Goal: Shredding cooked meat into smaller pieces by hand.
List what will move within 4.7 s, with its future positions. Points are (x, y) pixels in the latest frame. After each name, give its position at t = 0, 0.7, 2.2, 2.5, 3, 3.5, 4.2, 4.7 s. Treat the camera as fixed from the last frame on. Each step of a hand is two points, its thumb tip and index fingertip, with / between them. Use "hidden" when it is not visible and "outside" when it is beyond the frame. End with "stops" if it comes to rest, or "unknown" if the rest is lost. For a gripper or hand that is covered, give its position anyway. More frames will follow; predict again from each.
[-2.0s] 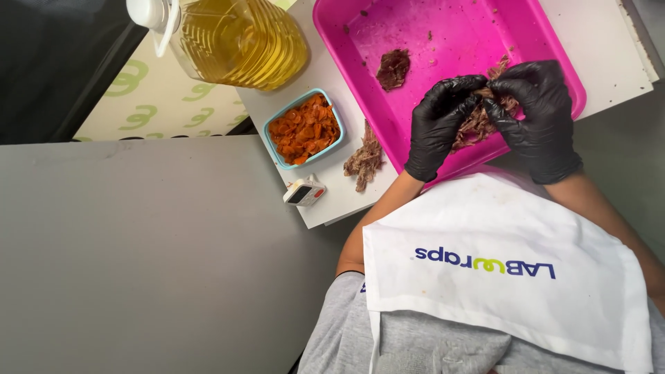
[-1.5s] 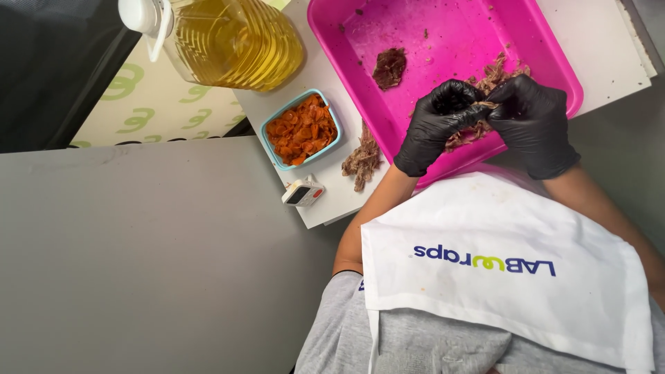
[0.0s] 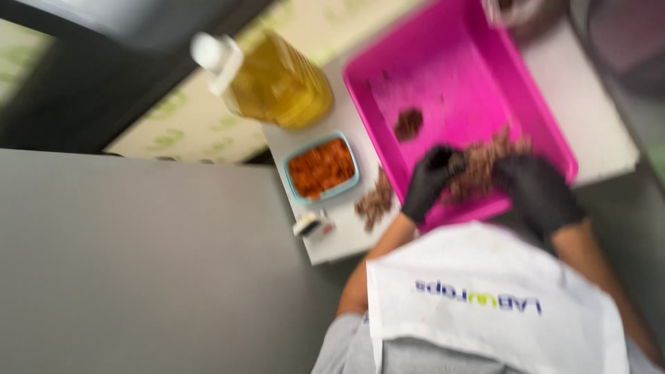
small stringy piece of cooked meat: (464, 163) (464, 164) (478, 178) (497, 177) (479, 184) (480, 176) (497, 158) (490, 152)
left hand: (461, 164)/(459, 155) (456, 166)/(453, 162) (480, 183)/(477, 173) (488, 183)/(492, 170) (486, 189)/(484, 184) (471, 175)/(479, 173) (486, 166)/(486, 150) (481, 158)/(481, 157)
right hand: (498, 177)/(496, 175) (487, 168)/(489, 164) (524, 161)/(526, 157) (499, 184)/(500, 172) (495, 186)/(501, 183) (528, 188)/(528, 183) (503, 162)/(507, 158) (505, 153)/(513, 150)

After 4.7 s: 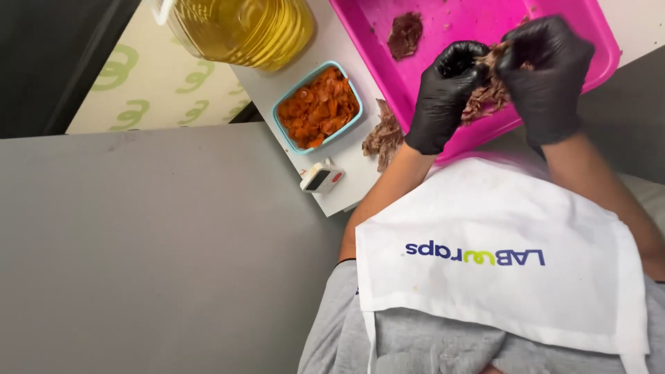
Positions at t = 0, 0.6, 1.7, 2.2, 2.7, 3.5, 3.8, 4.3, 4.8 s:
dark brown chunk of cooked meat: (405, 35) (405, 35) (405, 35) (405, 35) (405, 35) (405, 35) (405, 35) (405, 35) (422, 14)
small stringy piece of cooked meat: (492, 57) (484, 51) (475, 45) (490, 71) (490, 61) (451, 59) (448, 72) (438, 62) hidden
left hand: (482, 68)/(482, 66) (478, 72)/(476, 60) (470, 61)/(468, 42) (483, 84)/(483, 75) (475, 70)/(479, 49) (440, 77)/(437, 51) (449, 82)/(445, 62) (430, 72)/(428, 57) (433, 44)/(437, 25)
right hand: (511, 56)/(521, 50) (497, 61)/(501, 59) (486, 59)/(495, 54) (535, 59)/(542, 56) (499, 79)/(508, 56) (512, 93)/(491, 82) (465, 81)/(461, 56) (526, 31)/(521, 17) (507, 98)/(488, 92)

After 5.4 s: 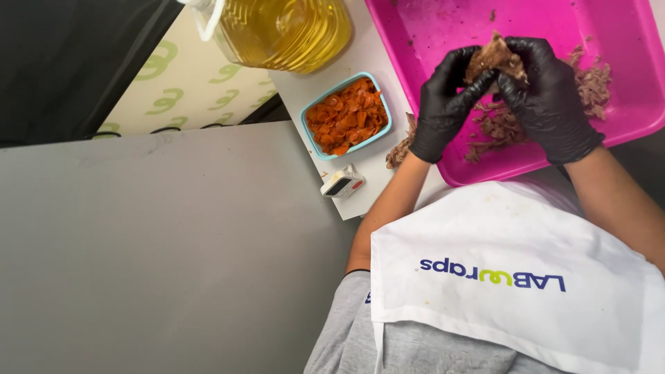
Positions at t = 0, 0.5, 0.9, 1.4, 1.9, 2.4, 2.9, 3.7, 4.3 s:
dark brown chunk of cooked meat: (496, 60) (482, 76) (491, 92) (464, 66) (439, 41) stops
light brown strip of cooked meat: hidden hidden hidden (520, 59) (469, 58) (467, 92) (485, 94) (507, 81) (476, 78)
left hand: (488, 79)/(480, 52) (484, 83)/(476, 62) (480, 97)/(488, 78) (449, 49)/(454, 27) (481, 59)/(478, 51) (440, 39)/(452, 44) (458, 64)/(463, 57) (466, 27)/(462, 7) (476, 91)/(476, 71)
right hand: (500, 80)/(507, 47) (488, 80)/(493, 71) (508, 99)/(500, 78) (529, 67)/(523, 48) (482, 73)/(488, 66) (487, 118)/(488, 103) (478, 103)/(483, 85) (522, 94)/(528, 80) (493, 85)/(496, 81)

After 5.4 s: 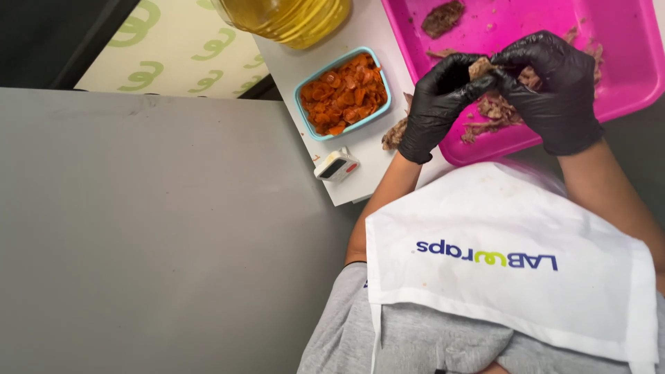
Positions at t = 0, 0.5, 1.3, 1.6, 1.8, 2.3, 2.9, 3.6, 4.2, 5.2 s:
light brown strip of cooked meat: (481, 69) (486, 80) (494, 80) (492, 84) (496, 87) (512, 77) (551, 53) (509, 86) (537, 82) (560, 80)
left hand: (482, 87)/(481, 61) (484, 93)/(483, 71) (489, 96)/(485, 79) (492, 100)/(489, 79) (495, 105)/(491, 81) (497, 100)/(496, 73) (486, 92)/(482, 79) (494, 95)/(495, 80) (475, 91)/(475, 79) (446, 47)/(452, 34)
right hand: (497, 76)/(502, 66) (570, 49)/(568, 48) (498, 84)/(501, 75) (497, 87)/(498, 83) (503, 85)/(504, 79) (527, 71)/(522, 70) (577, 37)/(574, 39) (515, 93)/(517, 88) (541, 87)/(548, 83) (552, 95)/(549, 59)

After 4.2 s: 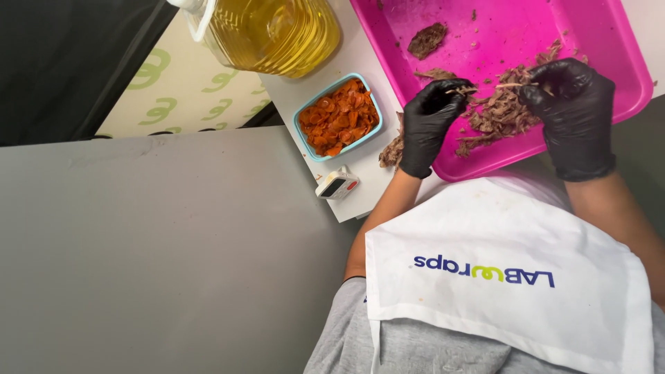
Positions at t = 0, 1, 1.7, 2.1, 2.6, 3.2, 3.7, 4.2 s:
light brown strip of cooked meat: (522, 85) (541, 83) (497, 89) (485, 103) (533, 63) (490, 102) (492, 95) (493, 89)
left hand: (462, 98)/(461, 87) (432, 55)/(437, 43) (483, 101)/(483, 81) (479, 117)/(478, 92) (481, 131)/(479, 112) (469, 114)/(471, 97) (467, 127)/(477, 112) (485, 110)/(482, 83)
right hand: (527, 90)/(532, 86) (536, 98)/(529, 63) (498, 92)/(508, 78) (487, 106)/(496, 96) (538, 65)/(560, 52) (486, 114)/(486, 99) (514, 113)/(505, 102) (502, 102)/(481, 66)

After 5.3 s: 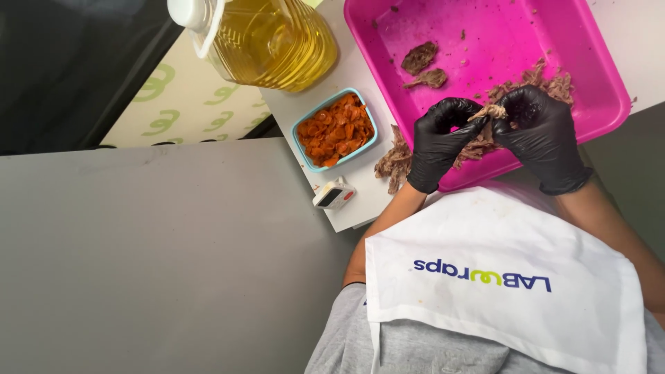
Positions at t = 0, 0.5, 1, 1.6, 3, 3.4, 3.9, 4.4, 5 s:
light brown strip of cooked meat: (489, 112) (483, 114) (485, 110) (504, 109) (471, 103) (470, 111) (532, 100) (489, 104) hidden
left hand: (481, 121)/(477, 111) (474, 122)/(473, 112) (473, 114)/(470, 95) (467, 138)/(468, 131) (460, 109)/(461, 97) (470, 117)/(467, 103) (462, 121)/(464, 110) (479, 119)/(478, 96) (459, 132)/(474, 118)
right hand: (496, 121)/(499, 114) (492, 126)/(495, 115) (493, 116)/(497, 119) (510, 118)/(512, 104) (486, 116)/(484, 99) (474, 121)/(481, 108) (525, 94)/(528, 99) (500, 110)/(503, 103) (505, 119)/(504, 112)

